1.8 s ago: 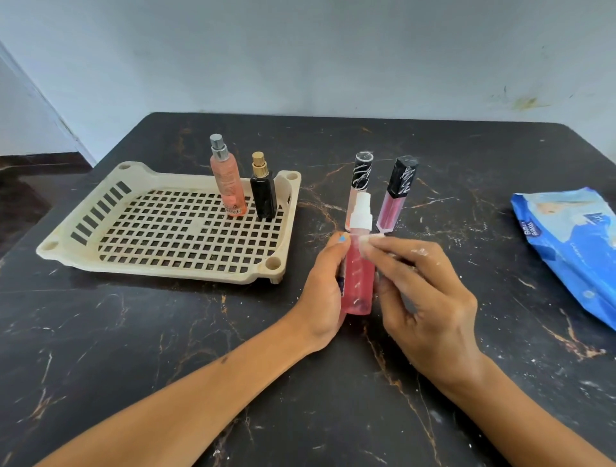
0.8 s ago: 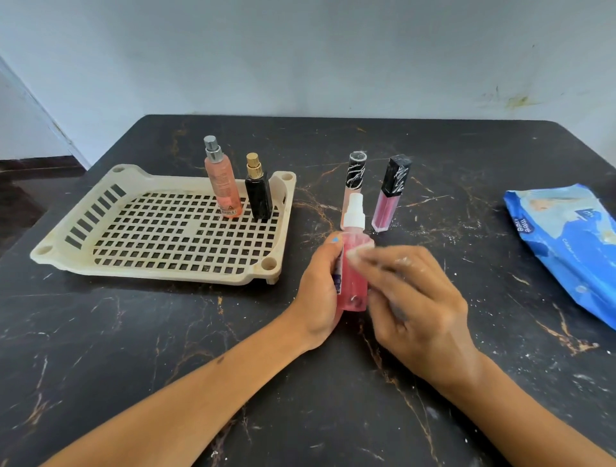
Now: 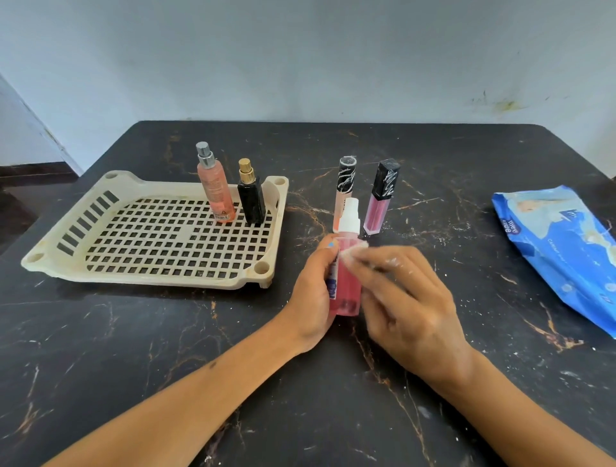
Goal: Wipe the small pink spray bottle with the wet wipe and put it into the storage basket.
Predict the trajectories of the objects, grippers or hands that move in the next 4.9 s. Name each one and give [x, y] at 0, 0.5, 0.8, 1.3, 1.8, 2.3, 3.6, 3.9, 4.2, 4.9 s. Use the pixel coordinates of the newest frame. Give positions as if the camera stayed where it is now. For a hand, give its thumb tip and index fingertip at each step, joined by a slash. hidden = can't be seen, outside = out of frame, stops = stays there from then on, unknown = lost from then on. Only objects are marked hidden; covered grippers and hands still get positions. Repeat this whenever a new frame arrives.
small pink spray bottle: [346, 260] [342, 258] [336, 258] [341, 259] [347, 263] [346, 263] [359, 270] [341, 260] [344, 262] [329, 259]
folded white wet wipe: [350, 253] [354, 241] [334, 297] [343, 265] [355, 242] [363, 236] [373, 220] [337, 276] [344, 274] [325, 305]
left hand: [336, 243]/[366, 246] [334, 239]/[362, 239] [337, 239]/[359, 245] [332, 241]/[351, 248] [342, 243]/[357, 253] [341, 243]/[355, 250] [349, 251]/[364, 259] [333, 241]/[347, 249] [337, 242]/[350, 251] [320, 230]/[351, 256]
right hand: [370, 264]/[355, 250] [374, 256]/[362, 233] [349, 297]/[333, 295] [361, 268]/[348, 261] [372, 253]/[360, 240] [379, 252]/[366, 234] [389, 231]/[384, 215] [351, 282]/[335, 277] [359, 278]/[345, 272] [333, 310]/[335, 320]

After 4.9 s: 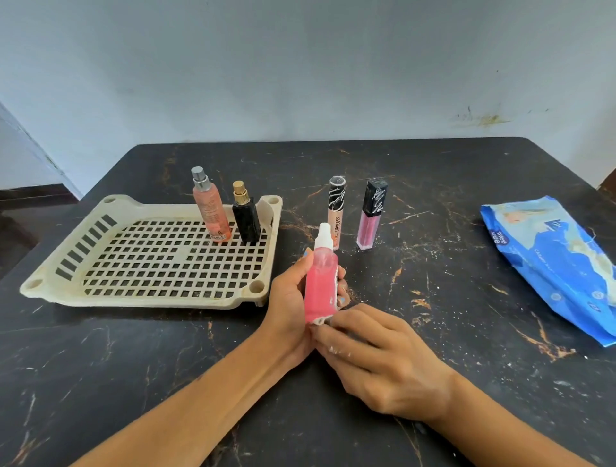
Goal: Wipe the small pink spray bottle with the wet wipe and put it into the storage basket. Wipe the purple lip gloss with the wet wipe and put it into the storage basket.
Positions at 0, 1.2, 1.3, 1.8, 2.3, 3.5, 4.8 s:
small pink spray bottle: [322, 275] [337, 280] [332, 278] [332, 277] [327, 274] [169, 209] [178, 206]
folded white wet wipe: [320, 323] [343, 263] [345, 279] [330, 288] [336, 327] [341, 317] [370, 307]
purple lip gloss with black cap: [372, 215] [372, 215] [372, 215] [372, 215] [372, 215] [372, 215] [362, 255]
left hand: [313, 248]/[344, 273] [332, 257]/[346, 265] [327, 258]/[339, 267] [310, 243]/[345, 266] [328, 239]/[342, 262] [181, 208]/[175, 185] [379, 204]/[396, 178]
right hand: [328, 327]/[330, 336] [358, 271]/[348, 256] [358, 285]/[344, 277] [342, 298]/[330, 287] [349, 327]/[339, 335] [354, 312]/[339, 333] [373, 303]/[345, 303]

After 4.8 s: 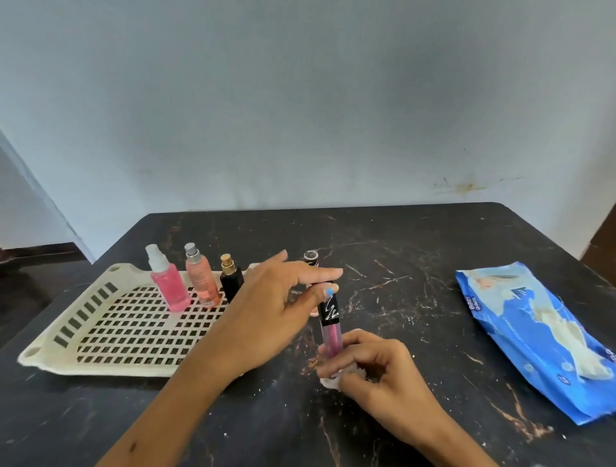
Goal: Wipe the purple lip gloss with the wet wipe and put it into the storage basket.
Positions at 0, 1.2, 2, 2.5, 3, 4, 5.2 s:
folded white wet wipe: [337, 379] [338, 318] [335, 327] [339, 314] [343, 313] [341, 308] [347, 298]
purple lip gloss with black cap: [330, 325] [333, 356] [332, 358] [334, 358] [335, 358] [333, 350] [333, 346]
left hand: [337, 282]/[353, 258] [346, 360]/[348, 320] [345, 362]/[346, 329] [346, 360]/[347, 325] [347, 361]/[346, 323] [344, 353]/[349, 315] [345, 369]/[343, 321]
right hand: [339, 375]/[314, 374] [350, 324]/[340, 315] [346, 334]/[334, 331] [354, 327]/[338, 319] [356, 324]/[343, 315] [357, 321]/[343, 306] [359, 314]/[347, 298]

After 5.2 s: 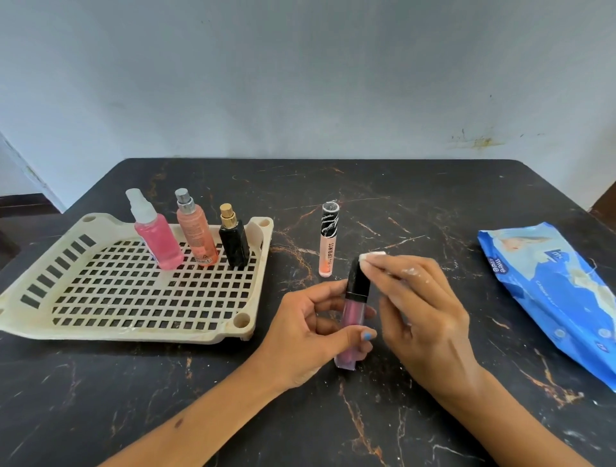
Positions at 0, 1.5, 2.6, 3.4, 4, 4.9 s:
folded white wet wipe: [371, 258] [375, 263] [363, 278] [359, 285] [371, 273] [345, 283]
purple lip gloss with black cap: [354, 311] [356, 314] [360, 312] [358, 313] [353, 303] [352, 283]
left hand: [370, 337]/[366, 285] [369, 331]/[366, 283] [363, 323]/[364, 287] [368, 326]/[370, 287] [361, 315]/[360, 280] [338, 293]/[350, 269]
right hand: [386, 276]/[371, 259] [395, 275]/[374, 262] [376, 287]/[361, 278] [370, 294]/[358, 285] [383, 284]/[370, 271] [348, 304]/[339, 286]

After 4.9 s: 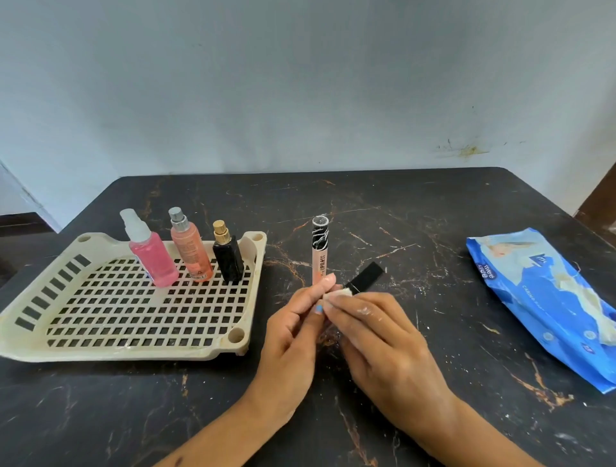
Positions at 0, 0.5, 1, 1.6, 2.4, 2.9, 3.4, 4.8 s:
folded white wet wipe: [337, 295] [331, 312] [348, 284] [337, 304] [325, 328] [342, 309] [324, 324] [379, 286]
purple lip gloss with black cap: [344, 294] [349, 298] [338, 301] [340, 301] [339, 299] [344, 302] [339, 302] [349, 331]
left hand: [330, 304]/[341, 280] [325, 302]/[342, 283] [329, 308]/[349, 290] [331, 311]/[357, 298] [330, 303]/[362, 305] [332, 300]/[370, 313] [331, 299]/[358, 307] [353, 329]/[378, 311]
right hand: [340, 315]/[331, 297] [328, 326]/[324, 327] [358, 303]/[346, 290] [343, 321]/[332, 308] [340, 327]/[327, 316] [355, 314]/[342, 305] [337, 331]/[324, 323] [382, 289]/[375, 283]

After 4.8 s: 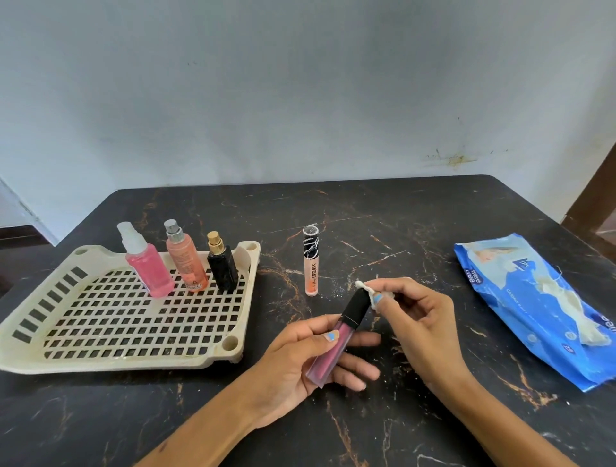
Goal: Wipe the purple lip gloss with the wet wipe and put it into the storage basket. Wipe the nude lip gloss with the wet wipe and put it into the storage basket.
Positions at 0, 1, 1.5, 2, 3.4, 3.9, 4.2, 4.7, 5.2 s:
folded white wet wipe: [369, 293] [311, 347] [306, 379] hidden hidden [357, 310] [374, 291] [362, 285] [355, 281]
purple lip gloss with black cap: [340, 337] [320, 317] [293, 322] hidden [116, 306] stops
nude lip gloss with black-and-white cap: [311, 260] [311, 260] [311, 260] [311, 260] [311, 260] [311, 260] [331, 292] [331, 322] [328, 325]
left hand: [343, 334]/[368, 317] [318, 306]/[350, 312] [303, 320]/[318, 310] unknown
right hand: [372, 296]/[364, 289] [316, 359]/[306, 351] [314, 384]/[305, 392] unknown

